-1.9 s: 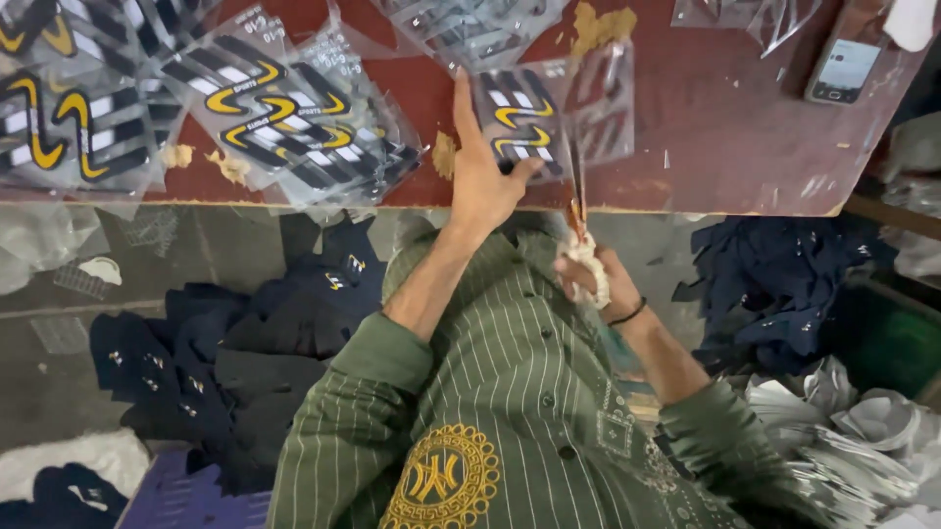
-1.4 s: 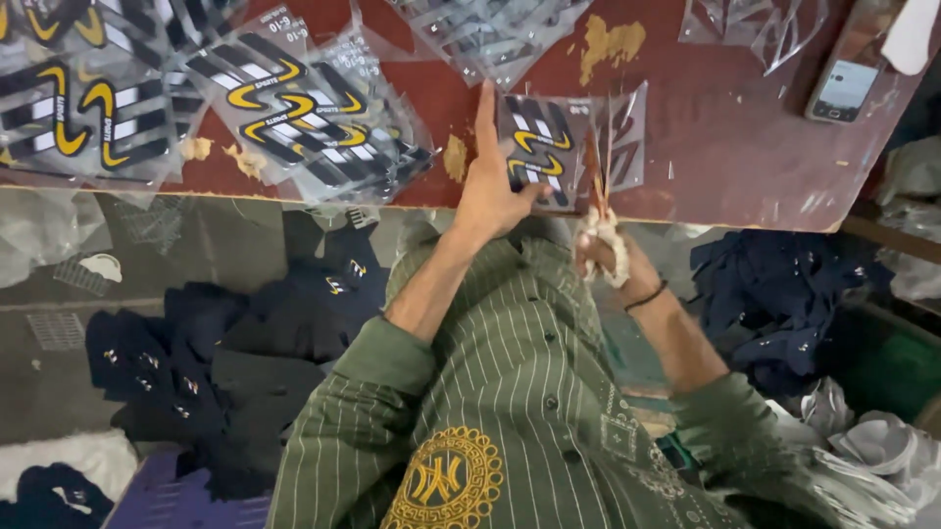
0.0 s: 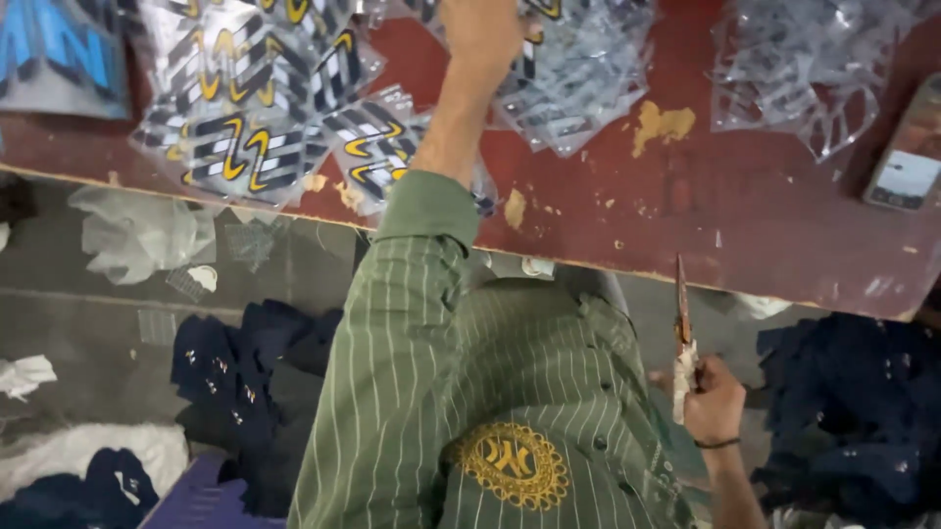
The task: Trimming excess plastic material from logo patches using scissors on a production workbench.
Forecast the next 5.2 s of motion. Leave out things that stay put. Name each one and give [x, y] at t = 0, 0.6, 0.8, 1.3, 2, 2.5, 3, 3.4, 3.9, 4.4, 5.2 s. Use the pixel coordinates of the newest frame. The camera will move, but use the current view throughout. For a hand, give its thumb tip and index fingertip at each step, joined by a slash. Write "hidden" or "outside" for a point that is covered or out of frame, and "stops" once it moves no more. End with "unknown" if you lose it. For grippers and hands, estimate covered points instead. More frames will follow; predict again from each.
scissors with cloth-wrapped handles: [684, 345] [664, 344] [654, 326] [654, 314] [671, 269] [764, 285] [699, 315] [662, 351] [673, 358] [656, 317] [646, 298]
clear sheet with black-yellow logo patches: [535, 22] [624, 194] [617, 200] [619, 210] [621, 227] [425, 163] [419, 191] stops
clear sheet with black-yellow logo patches: hidden hidden hidden hidden hidden hidden hidden [594, 185] [675, 203] [602, 212] [601, 238]
clear plastic offcut with gray stripes: hidden hidden hidden hidden [691, 221] [694, 200] [694, 200] hidden hidden hidden hidden
left hand: [534, 19]/outside [623, 213]/[600, 156] [620, 238]/[610, 180] [619, 253]/[613, 189] [610, 271]/[616, 205] [475, 215]/[447, 155] unknown
right hand: [658, 370]/[682, 374] [652, 376]/[654, 359] [647, 357]/[642, 346] [624, 340]/[636, 346] [643, 285]/[658, 287] [764, 294]/[772, 278] [685, 348]/[714, 342] [654, 386]/[667, 378] [662, 396]/[674, 383] [653, 355]/[645, 344] [618, 324]/[628, 331]

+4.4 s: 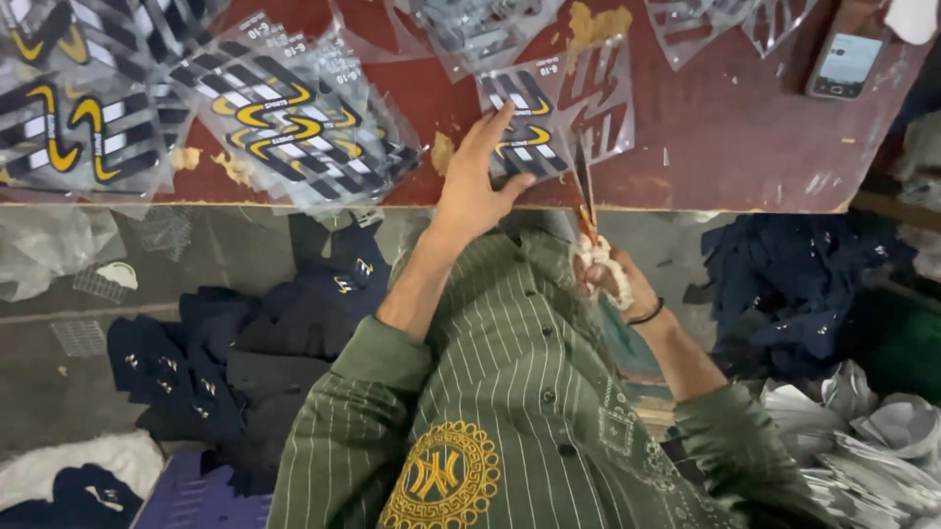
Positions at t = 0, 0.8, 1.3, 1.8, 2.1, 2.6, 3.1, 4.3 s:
scissors with cloth-wrapped handles: [591, 235] [577, 216] [602, 206] [711, 131] [635, 248] [624, 260] [598, 244] [594, 207]
clear sheet with black-yellow logo patches: [520, 125] [524, 156] [481, 169] [290, 120] stops
clear sheet with black-yellow logo patches: hidden hidden hidden hidden hidden outside [532, 122] [540, 149]
clear plastic offcut with gray stripes: hidden hidden [575, 143] outside outside outside hidden hidden
left hand: [530, 180]/[509, 103] [518, 211]/[509, 132] [469, 227]/[451, 152] outside outside outside [542, 172]/[508, 94] [535, 199]/[518, 116]
right hand: [591, 276]/[583, 266] [551, 249]/[562, 254] [588, 247]/[610, 236] [712, 149]/[706, 148] [618, 286]/[647, 281] [607, 297]/[621, 279] [598, 270]/[590, 263] [566, 237]/[580, 241]

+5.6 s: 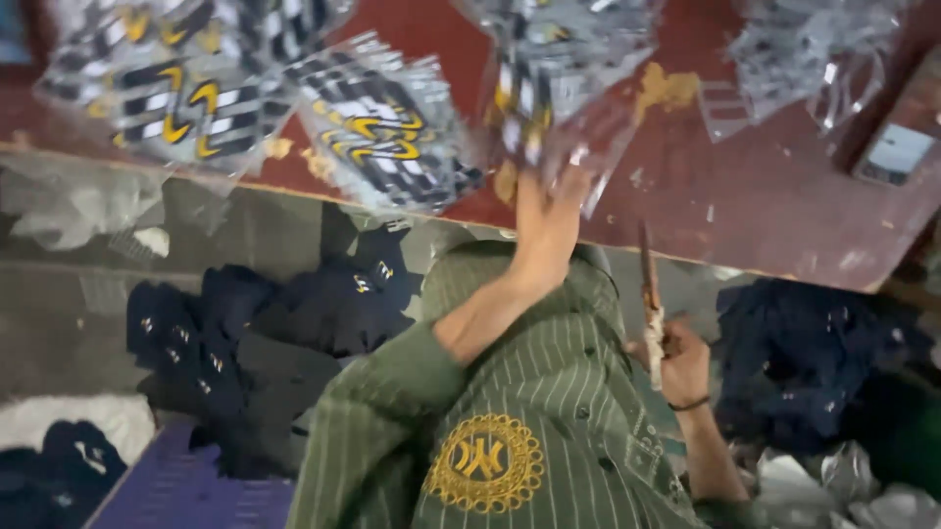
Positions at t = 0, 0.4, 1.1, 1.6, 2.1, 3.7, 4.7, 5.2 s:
scissors with cloth-wrapped handles: [651, 312] [654, 297] [625, 327] [607, 293] [610, 270] [642, 325] [609, 303] [603, 282]
clear sheet with black-yellow logo patches: [522, 118] [541, 170] [560, 166] [563, 177] [570, 186] [355, 125] stops
clear plastic offcut with gray stripes: hidden hidden hidden hidden [646, 187] [725, 83] hidden hidden
left hand: [579, 173]/[568, 155] [561, 198]/[510, 145] [568, 199]/[557, 141] [577, 225]/[547, 150] [573, 235]/[554, 157] unknown
right hand: [635, 343]/[649, 335] [646, 319]/[642, 332] [610, 364]/[620, 350] [573, 318]/[590, 321] [582, 294]/[592, 299] [620, 349]/[638, 341] [600, 334]/[600, 324] [585, 298]/[591, 296]

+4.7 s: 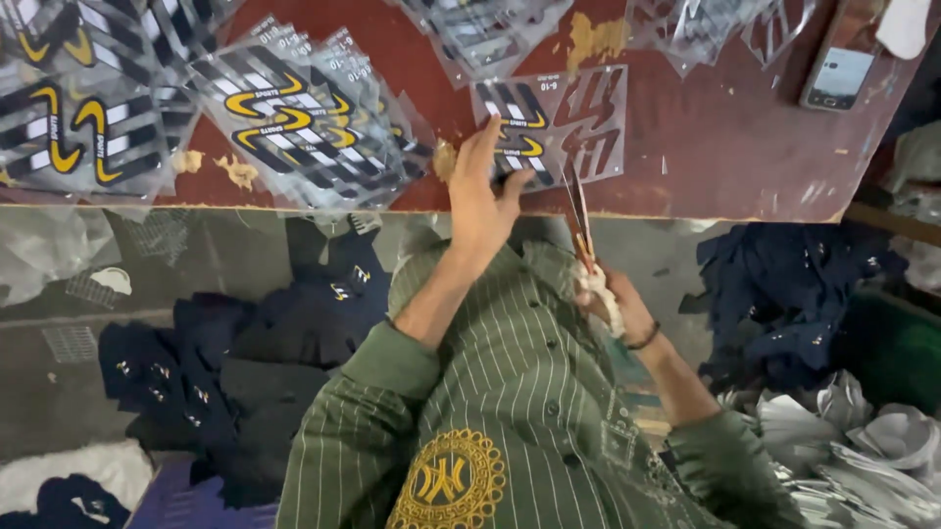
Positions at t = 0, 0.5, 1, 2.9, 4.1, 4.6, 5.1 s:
scissors with cloth-wrapped handles: [587, 257] [577, 238] [580, 217] [619, 235] [580, 239] [577, 216] [604, 192]
clear sheet with black-yellow logo patches: [515, 135] [517, 133] [522, 140] [323, 92] stops
clear sheet with black-yellow logo patches: hidden hidden hidden hidden [508, 125] [514, 155] [484, 170]
right hand: [583, 291]/[581, 281] [560, 258]/[567, 254] [547, 250]/[568, 253] [588, 267]/[620, 274] [554, 274]/[573, 276] [552, 260]/[567, 262] [583, 237]/[602, 229]

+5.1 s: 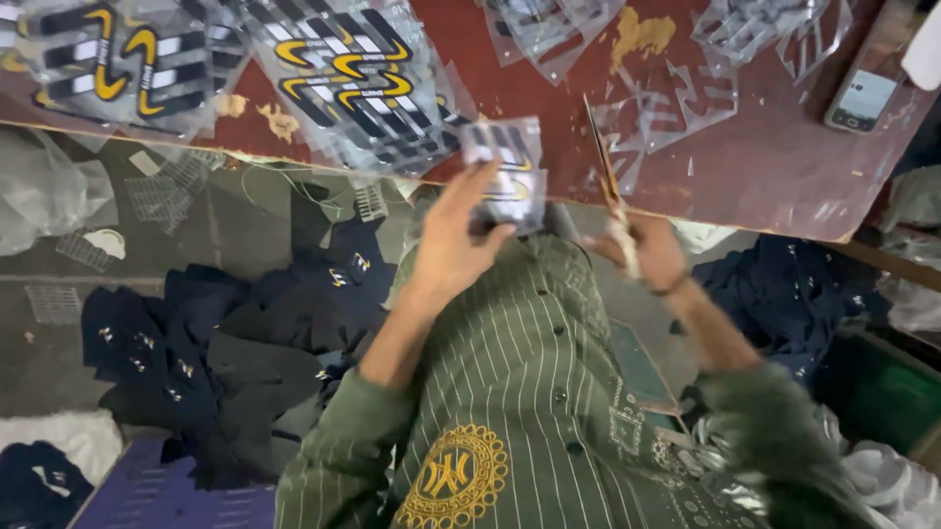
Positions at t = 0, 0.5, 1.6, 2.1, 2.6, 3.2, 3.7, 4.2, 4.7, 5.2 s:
scissors with cloth-wrapped handles: [615, 209] [753, 161] [597, 266] [593, 262] [592, 244] [604, 226] [817, 118] [615, 268] [589, 267] [582, 245]
clear sheet with black-yellow logo patches: [504, 176] [334, 118] [334, 118] [334, 118] [334, 118] [334, 118] hidden hidden hidden hidden
clear sheet with black-yellow logo patches: hidden hidden [554, 159] [552, 172] [544, 178] [537, 187] [332, 65] stops
clear plastic offcut with gray stripes: [617, 144] [717, 73] stops
clear plastic offcut with gray stripes: hidden hidden hidden hidden hidden [613, 160] [779, 12] hidden hidden hidden
left hand: [507, 230]/[490, 161] [446, 23]/outside [552, 210]/[534, 140] [546, 216]/[530, 148] [547, 227]/[533, 154] [539, 233]/[527, 162] [390, 107]/[339, 26] unknown
right hand: [591, 249]/[609, 243] [747, 156]/[752, 184] [583, 296]/[587, 280] [566, 295]/[584, 291] [563, 279]/[580, 284] [574, 258]/[592, 256] [781, 131]/[780, 168] [597, 301]/[613, 297] [580, 299]/[579, 286] [558, 282]/[570, 274]

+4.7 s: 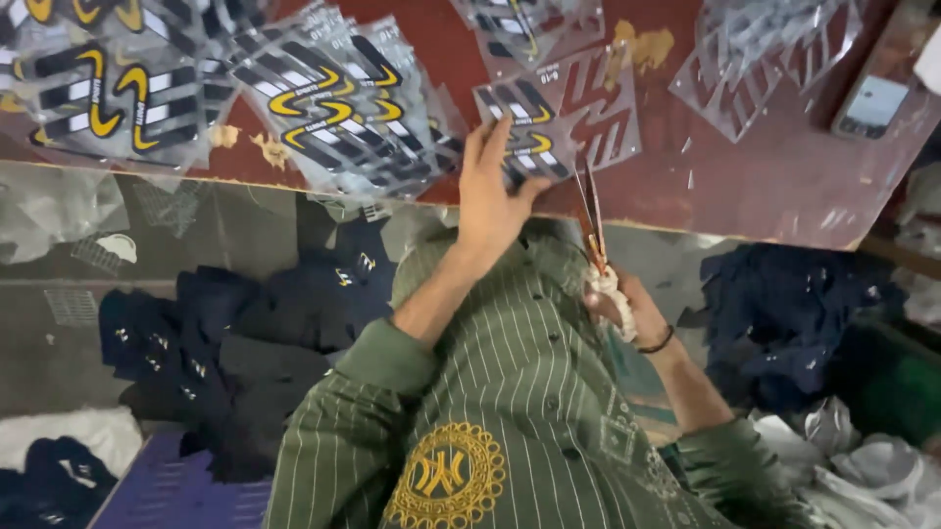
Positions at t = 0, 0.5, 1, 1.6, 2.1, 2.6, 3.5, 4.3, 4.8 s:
scissors with cloth-wrapped handles: [598, 262] [591, 240] [595, 235] [643, 210] [653, 229] [635, 267] [575, 241] [582, 256] [580, 258]
clear sheet with black-yellow logo patches: [525, 132] [535, 146] [531, 150] [457, 122] [312, 85] stops
clear sheet with black-yellow logo patches: hidden hidden hidden hidden outside [520, 33] [514, 124] [524, 146] [520, 144]
left hand: [543, 172]/[509, 107] [543, 196]/[512, 125] [542, 199]/[514, 128] [464, 180]/[423, 106] unknown
right hand: [589, 296]/[587, 282] [565, 278]/[578, 270] [566, 265]/[586, 258] [646, 231]/[661, 203] [643, 259]/[662, 256] [608, 288]/[634, 296] [554, 271]/[591, 261] [568, 289]/[571, 264] [558, 288]/[568, 284]

